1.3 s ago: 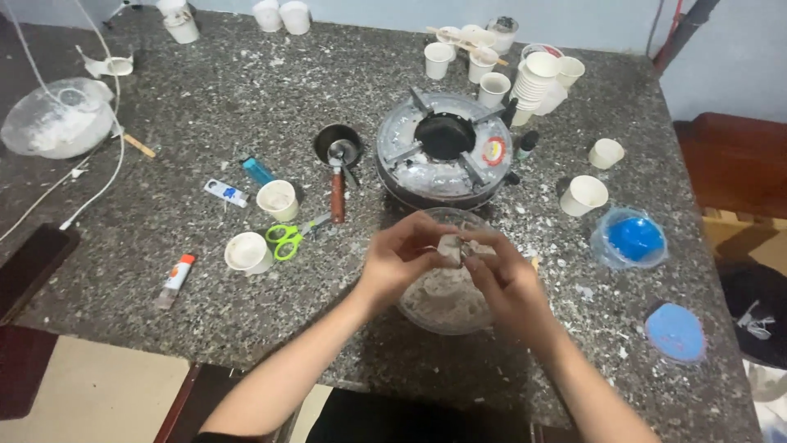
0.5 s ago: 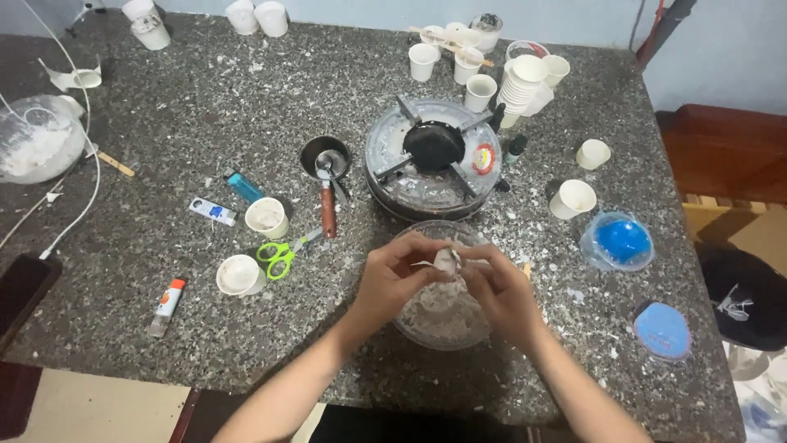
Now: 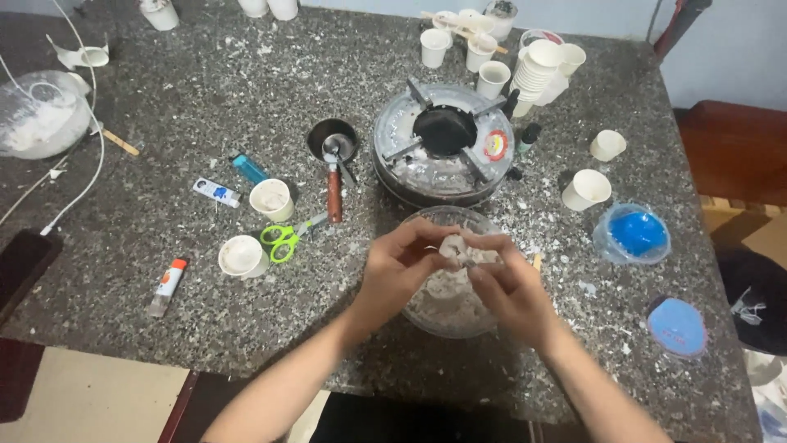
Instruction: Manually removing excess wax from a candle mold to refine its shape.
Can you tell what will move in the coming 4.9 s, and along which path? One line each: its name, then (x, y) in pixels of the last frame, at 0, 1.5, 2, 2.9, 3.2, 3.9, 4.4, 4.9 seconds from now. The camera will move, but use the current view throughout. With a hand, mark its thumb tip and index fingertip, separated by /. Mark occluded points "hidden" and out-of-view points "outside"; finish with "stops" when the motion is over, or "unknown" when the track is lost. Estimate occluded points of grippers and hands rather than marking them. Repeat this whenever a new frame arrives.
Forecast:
small white wax piece: (453, 247) (450, 242) (451, 243) (449, 233) (448, 239) (448, 247) (437, 230) (447, 235)
small dark-handled craft knife: (473, 263) (469, 267) (469, 267) (469, 260) (467, 265) (491, 268) (508, 271) (478, 258)
left hand: (457, 259)/(455, 234) (456, 253)/(451, 224) (455, 252)/(452, 226) (455, 250)/(448, 210) (455, 253)/(448, 212) (456, 250)/(458, 223) (436, 222)/(442, 210) (459, 249)/(449, 215)
right hand: (476, 273)/(466, 244) (469, 276)/(463, 234) (470, 271)/(462, 238) (473, 260)/(464, 226) (470, 262)/(465, 231) (478, 256)/(469, 233) (493, 262)/(479, 224) (473, 259)/(465, 227)

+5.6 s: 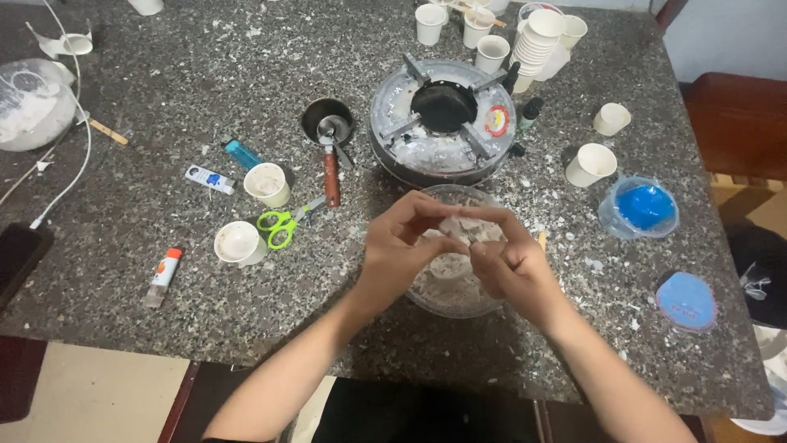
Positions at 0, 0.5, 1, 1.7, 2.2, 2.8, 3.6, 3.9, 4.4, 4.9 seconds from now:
small white wax piece: (451, 229) (457, 222) (459, 229) (464, 223) (458, 215) (465, 223) (463, 224) (465, 217) (468, 232) (465, 234)
small dark-handled craft knife: (470, 239) (512, 217) (492, 242) (501, 237) (509, 247) (504, 258) (502, 252) (500, 227) (495, 227) (479, 242)
left hand: (474, 248)/(462, 214) (471, 240)/(459, 208) (470, 245)/(459, 216) (472, 240)/(458, 207) (467, 239)/(440, 212) (467, 249)/(447, 221) (469, 246)/(455, 223) (470, 241)/(457, 207) (477, 249)/(465, 217) (475, 248)/(456, 230)
right hand: (475, 246)/(463, 217) (515, 221)/(495, 205) (486, 234)/(475, 242) (500, 224)/(486, 254) (485, 232)/(484, 212) (475, 244)/(481, 197) (475, 234)/(463, 215) (510, 227)/(493, 201) (496, 226)/(489, 237) (477, 234)/(474, 252)

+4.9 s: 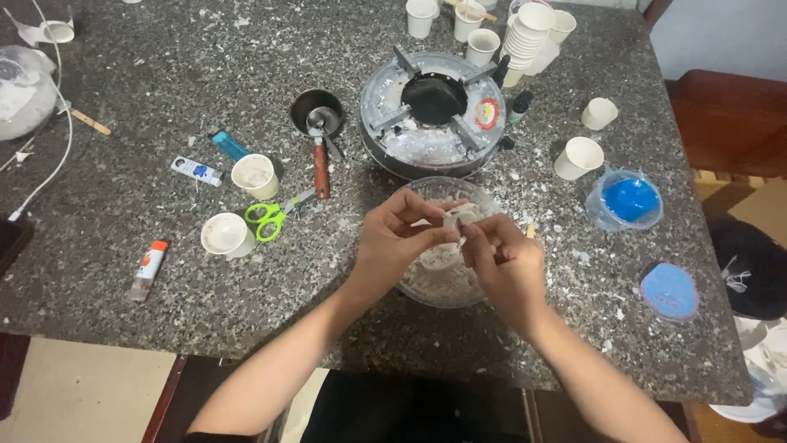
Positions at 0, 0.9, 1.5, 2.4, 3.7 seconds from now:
small white wax piece: (454, 221) (455, 217) (461, 216) (462, 228) (436, 205)
small dark-handled craft knife: (467, 231) (490, 225) (483, 227) (492, 234) (497, 233)
left hand: (464, 236)/(445, 219) (461, 232)/(456, 198) (460, 230)/(454, 200) (462, 248)/(458, 220) (440, 214)/(429, 194)
right hand: (466, 223)/(463, 242) (481, 220)/(468, 230) (476, 219)/(464, 249) (469, 233)/(481, 229) (483, 226)/(467, 204)

